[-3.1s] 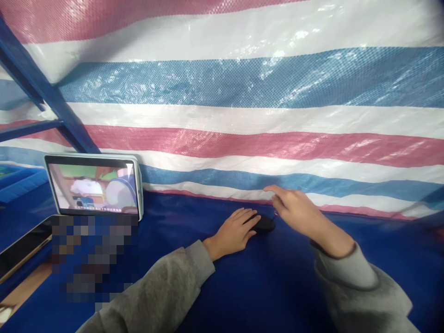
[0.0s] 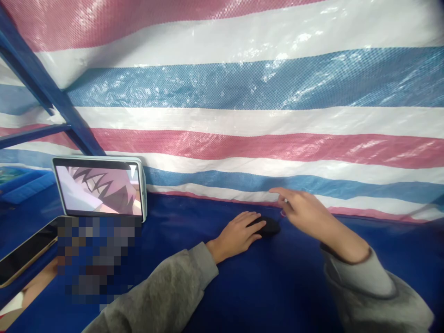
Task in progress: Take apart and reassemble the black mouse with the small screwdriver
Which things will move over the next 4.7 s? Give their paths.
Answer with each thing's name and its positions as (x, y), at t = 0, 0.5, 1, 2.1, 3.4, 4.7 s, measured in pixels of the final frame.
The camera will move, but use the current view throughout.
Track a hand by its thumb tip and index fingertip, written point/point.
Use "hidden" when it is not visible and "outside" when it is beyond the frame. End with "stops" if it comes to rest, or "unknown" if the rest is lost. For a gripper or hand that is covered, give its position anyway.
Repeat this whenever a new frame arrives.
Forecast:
small red and clear screwdriver: (284, 207) (289, 210) stops
black mouse base: (265, 225) (269, 227) (274, 230) stops
black mouse top shell: (267, 232) (271, 234) (275, 239) stops
left hand: (261, 237)/(266, 224) (260, 239)/(271, 227) (264, 244)/(274, 232) stops
right hand: (283, 200)/(269, 192) (288, 203)/(274, 192) (293, 205)/(282, 196) (290, 205)/(278, 196) stops

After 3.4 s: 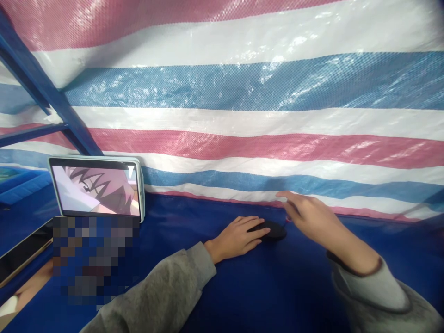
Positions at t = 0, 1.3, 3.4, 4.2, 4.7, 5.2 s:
small red and clear screwdriver: (289, 213) (289, 212) hidden (291, 212) (291, 212) (297, 205)

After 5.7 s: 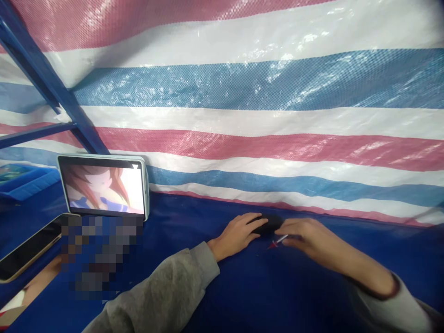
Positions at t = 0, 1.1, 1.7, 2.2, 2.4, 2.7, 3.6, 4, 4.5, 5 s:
small red and clear screwdriver: (277, 242) (260, 251) stops
black mouse base: (268, 222) (261, 226) (262, 226) (265, 228) (264, 229) (262, 234) stops
black mouse top shell: (268, 228) (262, 232) (263, 229) (266, 225) (265, 222) (263, 218) (261, 213) (262, 213) (262, 213) (265, 210)
green and brown circuit board: hidden hidden hidden hidden hidden (258, 230) (259, 231) (259, 231) (259, 231) (265, 223)
left hand: (261, 235)/(269, 221) (260, 224)/(262, 217) (260, 234)/(261, 218) (258, 243)/(262, 215) (262, 236)/(260, 211) (253, 218)/(256, 208) (250, 218)/(253, 203) (251, 219)/(252, 212) (254, 232)/(256, 223) (262, 226)/(264, 216)
right hand: (282, 239)/(273, 239) (268, 237)/(265, 219) (268, 238)/(266, 221) (269, 235)/(269, 220) (273, 228)/(270, 217) (275, 223)/(274, 213) (273, 224)/(269, 210) (272, 225)/(267, 214) (274, 223)/(269, 215) (270, 230)/(270, 215)

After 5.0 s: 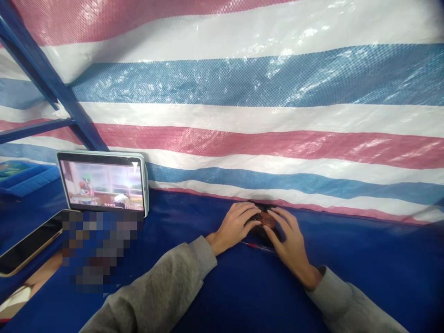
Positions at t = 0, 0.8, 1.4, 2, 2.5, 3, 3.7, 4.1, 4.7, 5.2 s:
right hand: (268, 227)/(268, 212) (270, 224)/(272, 209) (271, 225)/(272, 210) (272, 225)/(270, 215) (274, 224)/(271, 230) (273, 223)/(272, 229) (270, 225)/(272, 211) (272, 226)/(273, 211) (271, 225)/(272, 211) (272, 225)/(272, 214)

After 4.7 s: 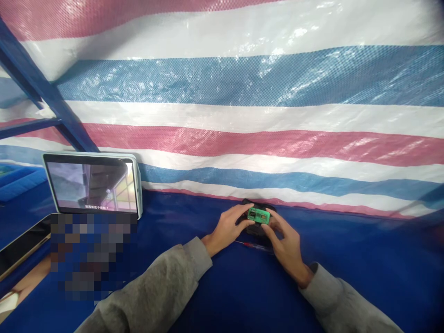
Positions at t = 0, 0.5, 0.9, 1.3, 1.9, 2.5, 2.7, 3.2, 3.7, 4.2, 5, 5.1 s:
green and brown circuit board: (259, 216) (259, 215) (258, 218) (257, 219) (260, 221) (254, 224) stops
left hand: (254, 222)/(254, 206) (252, 220)/(256, 208) (256, 225)/(256, 208) (255, 225)/(257, 210) (253, 222)/(256, 213) (247, 226)/(250, 220) stops
right hand: (265, 224)/(266, 210) (266, 224)/(266, 213) (269, 222)/(264, 223) (269, 222)/(264, 225) (273, 224)/(271, 237) (274, 221)/(270, 233) stops

